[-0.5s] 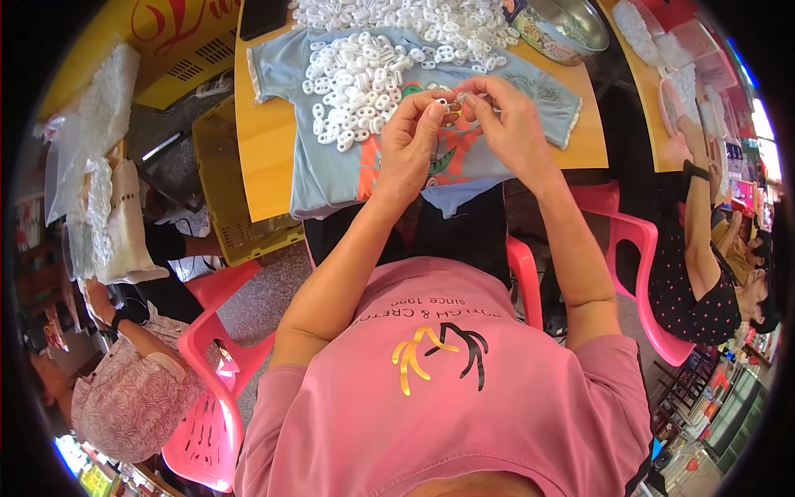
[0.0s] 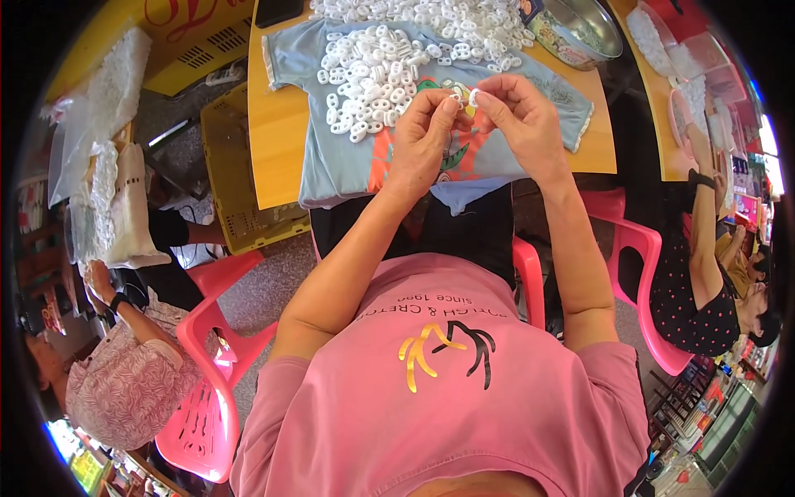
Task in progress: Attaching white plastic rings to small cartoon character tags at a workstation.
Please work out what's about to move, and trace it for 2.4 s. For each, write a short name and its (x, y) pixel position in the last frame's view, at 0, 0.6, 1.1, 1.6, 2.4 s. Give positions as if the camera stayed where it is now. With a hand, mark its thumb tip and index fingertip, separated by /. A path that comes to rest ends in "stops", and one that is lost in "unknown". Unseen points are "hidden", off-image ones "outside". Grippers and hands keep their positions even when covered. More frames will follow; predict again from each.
small white plastic oval piece: (457, 94) (456, 95) (454, 93) (449, 92) (466, 111)
small white plastic ring piece: (473, 97) (472, 98) (461, 96) (455, 93) (470, 112)
left hand: (450, 100)/(461, 102) (451, 102)/(460, 106) (450, 101)/(458, 106) (445, 102)/(452, 115) (447, 102)/(481, 102)
right hand: (484, 97)/(479, 90) (482, 98)/(474, 89) (470, 100)/(465, 87) (461, 104)/(460, 88) (487, 111)/(482, 69)

